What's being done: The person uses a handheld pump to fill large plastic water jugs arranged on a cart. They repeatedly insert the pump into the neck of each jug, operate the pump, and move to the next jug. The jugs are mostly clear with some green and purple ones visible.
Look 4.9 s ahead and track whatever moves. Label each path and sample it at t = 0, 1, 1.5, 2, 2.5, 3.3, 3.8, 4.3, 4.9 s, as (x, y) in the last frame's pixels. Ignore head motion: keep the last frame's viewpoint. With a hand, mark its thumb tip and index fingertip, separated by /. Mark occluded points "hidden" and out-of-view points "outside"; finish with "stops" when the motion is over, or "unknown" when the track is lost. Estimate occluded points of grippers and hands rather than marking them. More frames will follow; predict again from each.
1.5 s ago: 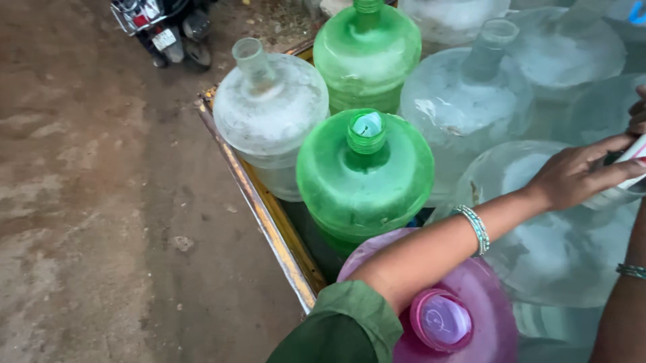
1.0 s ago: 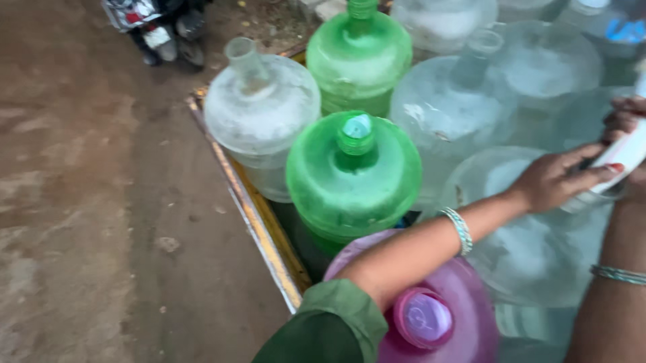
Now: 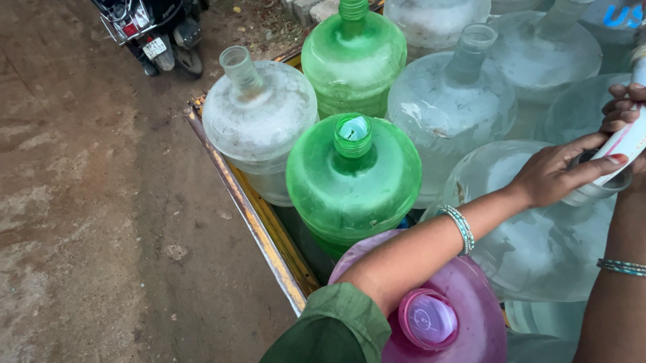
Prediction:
white filling hose with valve: (630, 138) (631, 132) (633, 133) (636, 133) (618, 130) (605, 131) (615, 129) (603, 128) (620, 118)
left hand: (615, 162)/(616, 150) (609, 162)/(611, 149) (612, 163)/(611, 150) (613, 164)/(613, 147) (598, 162)/(599, 146) unknown
right hand: (638, 90)/(617, 90) (625, 86)/(614, 87) (629, 86)/(620, 88) (635, 88)/(623, 91) (619, 88)/(611, 91) (616, 85)/(610, 89) (628, 84)/(620, 91) (621, 81)/(611, 80) (628, 75)/(612, 79)

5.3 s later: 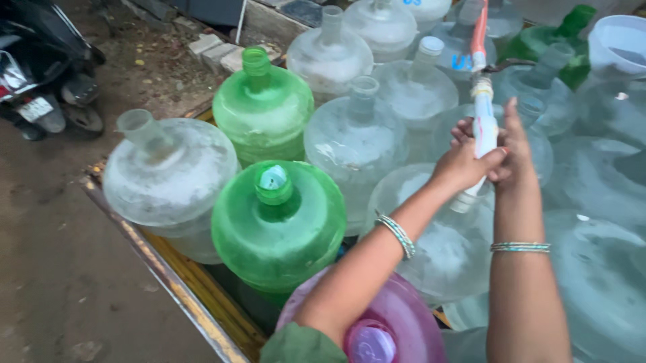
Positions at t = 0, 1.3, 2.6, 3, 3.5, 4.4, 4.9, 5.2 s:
white filling hose with valve: (485, 134) (485, 133) (482, 134) (483, 140) (480, 141) (483, 136) (478, 147) (480, 145)
left hand: (505, 151)/(496, 148) (502, 159)/(494, 166) (500, 166)/(491, 164) (502, 165)/(481, 149) (498, 174)/(486, 160) (502, 176)/(492, 149) (498, 165)/(493, 147) (505, 167)/(491, 135)
right hand: (514, 99)/(467, 119) (493, 96)/(472, 108) (488, 93)/(467, 106) (463, 97)/(474, 100) (485, 90)/(464, 108) (490, 93)/(467, 108) (465, 99)/(467, 104) (474, 97)/(465, 107)

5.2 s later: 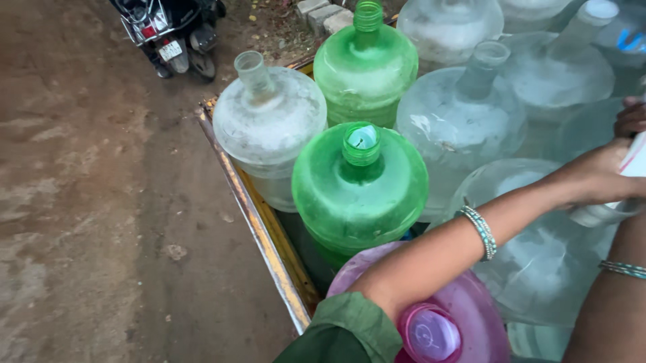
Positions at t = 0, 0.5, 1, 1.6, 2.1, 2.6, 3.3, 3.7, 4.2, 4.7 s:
white filling hose with valve: (637, 154) outside (644, 145) outside outside (644, 152) (638, 151) (642, 150) (639, 151) (635, 152)
left hand: outside outside outside outside outside outside (599, 250)/(610, 157) (608, 242)/(607, 169) (608, 241)/(617, 158) (600, 239)/(616, 147)
right hand: outside/(631, 100) outside/(635, 104) outside/(632, 105) outside/(642, 107) outside/(639, 102) outside/(638, 106) outside/(637, 108) outside/(638, 98) outside/(634, 100) outside/(628, 104)

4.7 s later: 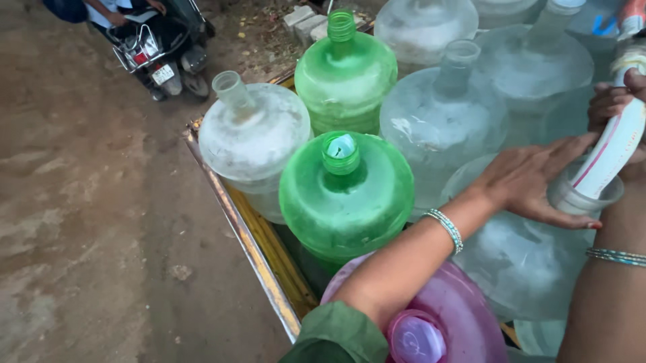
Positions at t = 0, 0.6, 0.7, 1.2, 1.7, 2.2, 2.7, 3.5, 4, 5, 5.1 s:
white filling hose with valve: (622, 136) (616, 154) (615, 155) (634, 131) (629, 131) (630, 130) (630, 132) (618, 143) (613, 145) (633, 126) (628, 129)
left hand: (593, 227)/(598, 133) (603, 220)/(621, 141) (603, 218)/(623, 139) (599, 219)/(630, 148) (599, 221)/(644, 149) (598, 224)/(644, 148) (598, 223)/(638, 148) (599, 221)/(626, 144) (594, 223)/(601, 112) (543, 224)/(556, 172) (535, 215)/(547, 176)
right hand: (632, 75)/(609, 89) (633, 75)/(606, 90) (635, 74)/(608, 89) (645, 77)/(615, 88) (636, 73)/(613, 87) (639, 79)/(615, 87) (624, 81)/(619, 83) (605, 83)/(629, 85) (603, 84)/(626, 85) (636, 65)/(619, 80) (626, 71)/(611, 84)

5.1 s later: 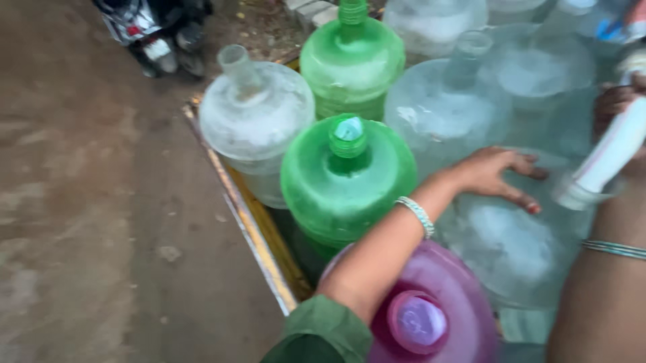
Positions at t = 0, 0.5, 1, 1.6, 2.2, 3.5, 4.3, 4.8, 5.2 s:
white filling hose with valve: (624, 133) (622, 140) (623, 135) (623, 135) (620, 137) (605, 131) (607, 136) stops
left hand: (528, 212)/(543, 175) (555, 155)/(549, 160) (588, 233)/(561, 167) (493, 139)/(445, 99) (511, 137)/(500, 97) (568, 121)/(542, 161) (571, 173)/(610, 169) (553, 133)/(607, 173) (558, 146)/(568, 148)
right hand: (628, 76)/(613, 88) (634, 78)/(618, 91) (636, 75)/(616, 91) (637, 80)/(621, 94) (633, 81)/(619, 95) (626, 64)/(603, 77) (629, 71)/(604, 83) stops

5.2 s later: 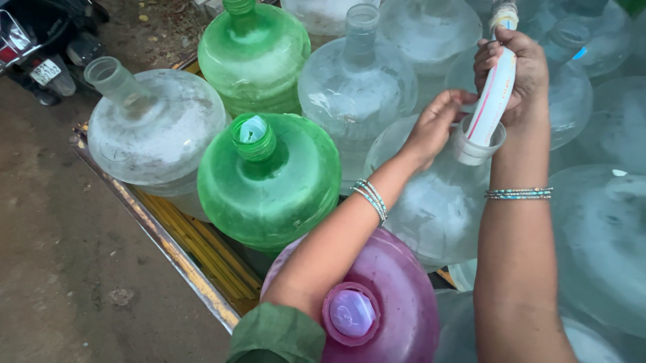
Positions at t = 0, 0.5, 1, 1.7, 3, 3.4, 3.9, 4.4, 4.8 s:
white filling hose with valve: (497, 85) (499, 84) (502, 87) (505, 106) (517, 80) (515, 81) (507, 96) (506, 94) (515, 81)
left hand: (459, 102)/(468, 102) (473, 105)/(493, 105) (482, 103)/(499, 97) (501, 106)/(510, 120) (505, 104)/(514, 121) (505, 107)/(512, 126) (500, 111)/(509, 124) (500, 109)/(511, 118) (508, 104)/(518, 117)
right hand: (502, 24)/(486, 38) (503, 22)/(487, 36) (503, 20)/(489, 40) (485, 34)/(506, 32) (497, 33)/(509, 35) (510, 26)/(495, 38) (492, 43)/(503, 41) (502, 39)/(495, 40) (508, 24)/(494, 39)

